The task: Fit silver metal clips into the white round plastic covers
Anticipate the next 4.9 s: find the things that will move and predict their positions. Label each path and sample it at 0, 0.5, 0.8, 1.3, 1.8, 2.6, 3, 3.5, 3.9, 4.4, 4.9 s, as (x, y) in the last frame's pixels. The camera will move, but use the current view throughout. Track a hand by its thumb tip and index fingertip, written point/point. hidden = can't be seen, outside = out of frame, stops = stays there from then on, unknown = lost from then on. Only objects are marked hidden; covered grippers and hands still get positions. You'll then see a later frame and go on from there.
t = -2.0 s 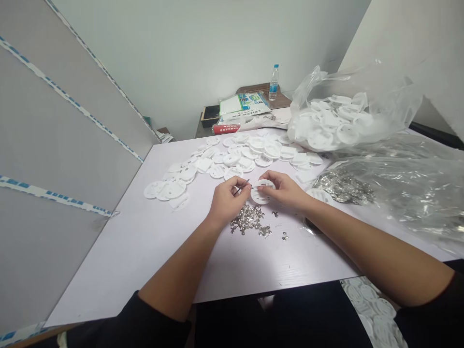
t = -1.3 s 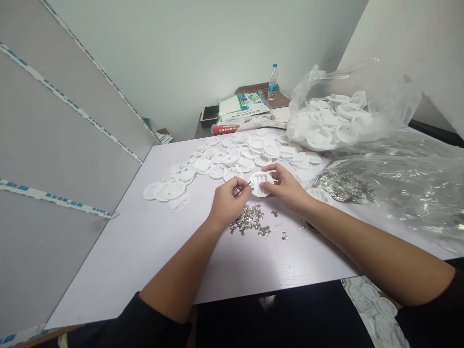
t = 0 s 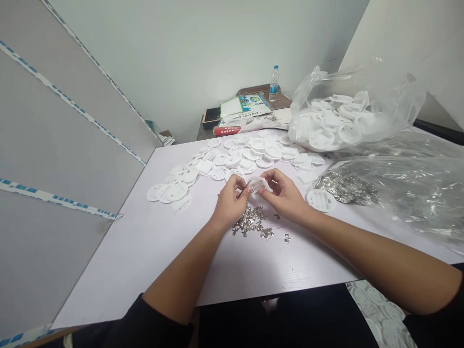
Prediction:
white round plastic cover: (258, 187) (265, 197) (264, 198) (265, 195) (265, 195) (265, 196) (265, 196) (265, 196) (264, 196) (265, 195) (271, 183)
thin dark metal tool: (242, 190) (245, 186) (246, 189) (251, 194) stops
left hand: (253, 189)/(245, 189) (259, 193)/(249, 195) (252, 192)/(252, 193) (246, 195)/(252, 196) (246, 195)/(252, 197) (246, 196)/(258, 194) (244, 197)/(255, 197) (245, 197)/(255, 199) (247, 198)/(255, 201) (248, 200)/(256, 203) (255, 195)/(262, 189)
right hand: (256, 190)/(261, 181) (250, 214)/(251, 185) (255, 215)/(254, 190) (260, 207)/(256, 191) (260, 207)/(258, 191) (260, 207)/(258, 192) (260, 207)/(258, 192) (260, 206)/(258, 192) (259, 206)/(258, 191) (260, 205)/(259, 192) (256, 188)/(264, 179)

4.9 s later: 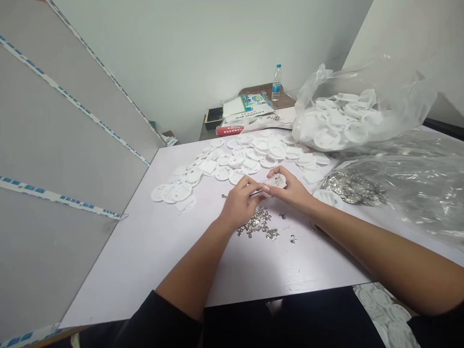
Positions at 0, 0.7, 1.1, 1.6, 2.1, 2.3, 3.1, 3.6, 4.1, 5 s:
white round plastic cover: (276, 183) (267, 189) (269, 187) (269, 188) (277, 176) stops
thin dark metal tool: (256, 193) (248, 188) (241, 187) (246, 191) hidden hidden hidden hidden hidden hidden
left hand: (260, 195)/(267, 189) (265, 194)/(260, 195) (266, 195)/(260, 193) (263, 191)/(260, 189) (259, 206)/(266, 211) (258, 205)/(265, 209) (256, 206)/(261, 211) (255, 210)/(257, 216) (254, 212)/(255, 214) (249, 209)/(251, 213)
right hand: (261, 188)/(268, 179) (266, 179)/(267, 191) (263, 180)/(272, 191) (262, 180)/(279, 191) (272, 169)/(278, 178) (271, 170)/(275, 176) (272, 173)/(275, 175) stops

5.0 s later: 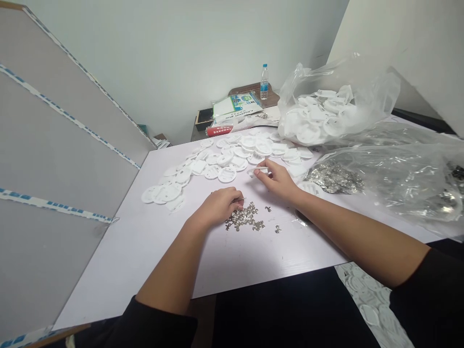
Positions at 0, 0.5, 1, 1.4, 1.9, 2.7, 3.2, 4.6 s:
white round plastic cover: (259, 172) (257, 173) (253, 179) (250, 182) (249, 186) stops
left hand: (237, 205)/(239, 209) (233, 193)/(235, 195) (236, 192)/(240, 192) (232, 187)/(234, 187) (234, 186)/(235, 185) (238, 192)/(238, 191) (239, 189)/(239, 189) (241, 193)/(232, 191)
right hand: (253, 171)/(257, 172) (252, 173)/(254, 175) (250, 181)/(251, 179) (249, 188)/(250, 182) (251, 191)/(247, 184) (250, 193)/(242, 187) (251, 192)/(244, 186) (249, 200)/(251, 182)

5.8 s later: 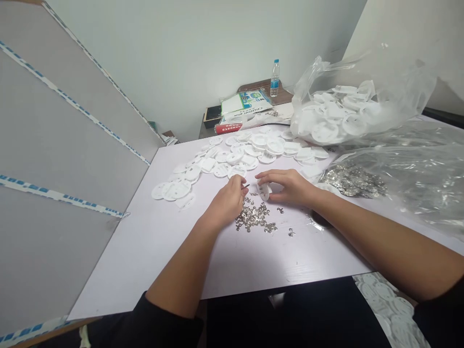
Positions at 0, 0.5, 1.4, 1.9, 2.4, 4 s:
thin dark metal tool: (245, 187) (250, 193) (253, 194) (253, 194) (253, 194) (241, 178)
left hand: (246, 191)/(247, 186) (246, 196)/(256, 194) (245, 195)/(252, 197) (243, 196)/(250, 200) (245, 196)/(250, 201) (256, 184)/(252, 184)
right hand: (269, 194)/(258, 187) (269, 195)/(257, 186) (268, 195)/(258, 187) (269, 196)/(261, 190) (266, 197)/(263, 193) (256, 180)/(275, 189)

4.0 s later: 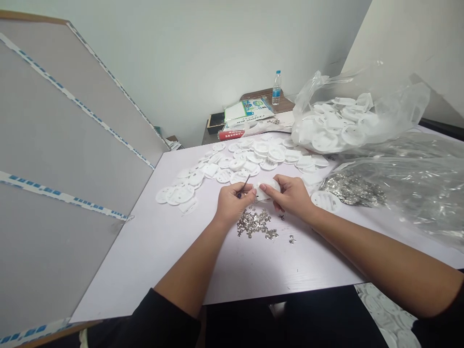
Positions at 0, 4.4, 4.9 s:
white round plastic cover: (264, 189) (239, 182) (242, 182)
thin dark metal tool: (244, 185) (237, 179) (239, 179)
left hand: (258, 190)/(254, 191) (237, 180)/(239, 180) (238, 181)/(241, 181)

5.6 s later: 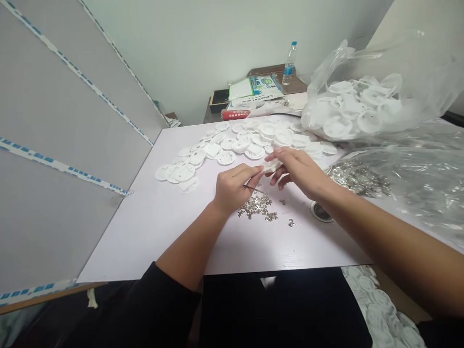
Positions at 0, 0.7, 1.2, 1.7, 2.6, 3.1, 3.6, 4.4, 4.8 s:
white round plastic cover: (271, 167) (279, 167) (271, 175) (271, 175) (273, 174) (271, 178) (270, 179) stops
thin dark metal tool: (254, 189) (272, 202) (247, 169) (247, 169) (250, 173) (254, 170) (255, 173) stops
silver metal clip: hidden hidden (255, 164) (258, 169) (262, 172) hidden hidden hidden hidden
left hand: (262, 174)/(265, 172) (263, 198)/(264, 203) (256, 169)/(256, 163) (256, 169)/(257, 169) (261, 173)/(258, 174) (261, 174)/(258, 174) (261, 174)/(258, 175) (262, 176)/(258, 174) (264, 177)/(260, 174)
right hand: (267, 147)/(266, 156) (281, 163)/(277, 154) (269, 173)/(267, 165) (271, 173)/(273, 168) (273, 172)/(268, 173) (272, 177)/(271, 180) (272, 178)/(273, 183) (270, 181)/(273, 187) (271, 180)/(276, 186)

